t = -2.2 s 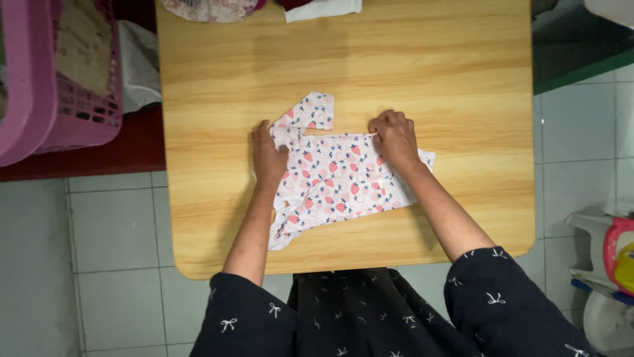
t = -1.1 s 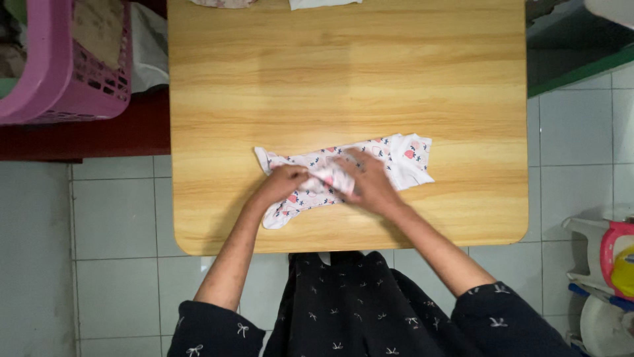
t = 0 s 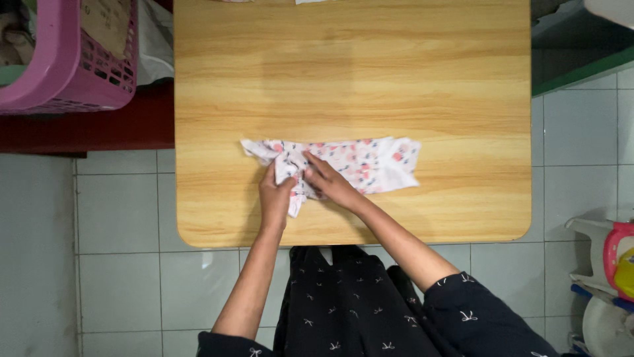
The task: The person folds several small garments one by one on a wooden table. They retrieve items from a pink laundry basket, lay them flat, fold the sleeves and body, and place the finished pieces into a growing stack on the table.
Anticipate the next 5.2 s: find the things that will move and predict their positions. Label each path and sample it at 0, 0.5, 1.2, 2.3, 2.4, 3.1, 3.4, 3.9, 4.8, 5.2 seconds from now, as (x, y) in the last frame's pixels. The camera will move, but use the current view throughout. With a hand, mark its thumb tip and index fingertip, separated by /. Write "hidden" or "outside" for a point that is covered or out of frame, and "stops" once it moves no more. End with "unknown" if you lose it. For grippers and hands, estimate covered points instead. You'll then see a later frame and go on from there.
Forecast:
strawberry-print baby onesie: (337, 167) (367, 169) (352, 166) outside outside outside stops
left hand: (296, 181)/(287, 161) (385, 185)/(387, 160) (318, 175)/(310, 160) outside outside outside outside outside outside outside
right hand: (310, 172)/(307, 152) (420, 151)/(381, 157) (389, 186)/(395, 184) outside outside outside outside outside outside (25, 106)/outside

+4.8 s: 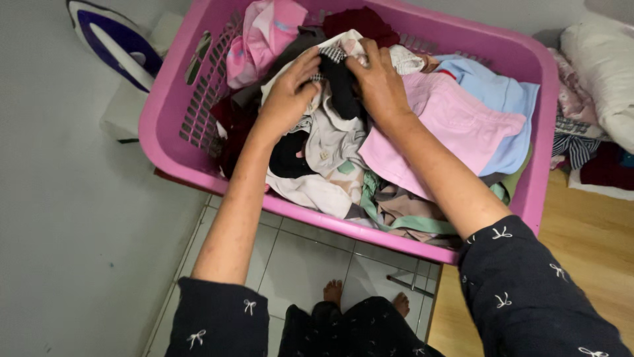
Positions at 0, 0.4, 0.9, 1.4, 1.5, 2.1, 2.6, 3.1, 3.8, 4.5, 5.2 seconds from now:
beige argyle baby cardigan: (346, 178) (346, 178) (346, 178) (346, 178) (346, 178) (344, 159) (370, 102) (608, 188) (537, 246) (611, 200) (541, 264)
cream garment with pink print: (342, 48) (336, 70) (326, 58) (315, 48) (315, 48) (315, 48) (315, 48) (315, 48) hidden hidden hidden
black garment with checkered trim: (338, 79) (311, 101) (298, 98) (291, 89) (291, 90) (284, 87) (271, 75) (271, 75) hidden hidden hidden
light gray baby garment: (332, 144) (326, 148) (368, 115) (356, 109) (355, 103) (355, 110) (355, 110) (355, 110) hidden hidden hidden
left hand: (318, 92)/(313, 52) (302, 139)/(308, 89) (316, 124)/(345, 104) (304, 109)/(331, 93) (303, 109)/(328, 91) (303, 137)/(317, 97) (331, 97)/(327, 68) (529, 145)/(546, 129) (473, 234)/(458, 211) (504, 185)/(504, 177) (502, 252)/(508, 232)
right hand: (358, 88)/(344, 66) (350, 180)/(332, 161) (400, 122)/(389, 106) (334, 143)/(330, 134) (343, 129)/(343, 124) (367, 163)/(358, 145) (400, 61)/(407, 40) (603, 158)/(612, 142) (569, 272)/(575, 261) outside (524, 254)/(527, 241)

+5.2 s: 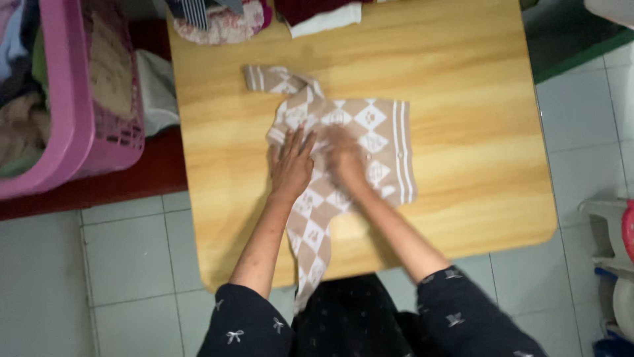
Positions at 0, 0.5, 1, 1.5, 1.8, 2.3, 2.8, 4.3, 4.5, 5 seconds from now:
beige argyle baby cardigan: (342, 154) (334, 150) (330, 143) (323, 135) (340, 185) (335, 179) (338, 179) (338, 168) (343, 165) (340, 176)
left hand: (312, 159)/(309, 135) (304, 157)/(295, 133) (270, 201)/(271, 178) (269, 177)/(272, 168) (246, 161)/(252, 150) (293, 173)/(291, 151) (304, 174)/(298, 151) (290, 199)/(288, 183) (291, 195)/(291, 178) (315, 211)/(311, 199)
right hand: (330, 151)/(328, 135) (344, 137)/(347, 118) (401, 188)/(403, 164) (394, 155)/(397, 146) (421, 123)/(423, 122) (350, 151)/(349, 136) (386, 147)/(393, 128) (395, 171)/(398, 157) (343, 211)/(348, 201) (379, 171)/(375, 157)

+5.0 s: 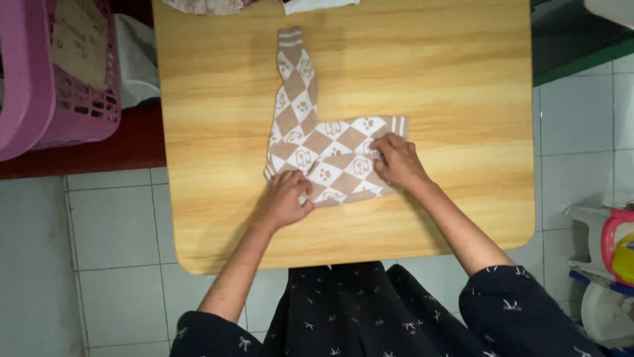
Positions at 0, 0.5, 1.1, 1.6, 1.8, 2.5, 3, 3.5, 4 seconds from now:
beige argyle baby cardigan: (337, 161) (337, 180) (338, 181) (333, 175) (338, 169) (351, 166) (352, 166) (349, 121) outside
left hand: (308, 196)/(305, 184) (288, 165)/(288, 146) (322, 175)/(342, 169) (271, 184)/(250, 173) (287, 190)/(275, 173) (395, 179)/(399, 162) (349, 170)/(324, 143) (326, 112)/(326, 119) outside
right hand: (378, 158)/(375, 143) (382, 159)/(364, 147) (368, 155)/(367, 141) (347, 185)/(356, 160) (314, 193)/(321, 166) (395, 191)/(389, 176) (384, 194)/(384, 187) (369, 141)/(371, 124) outside

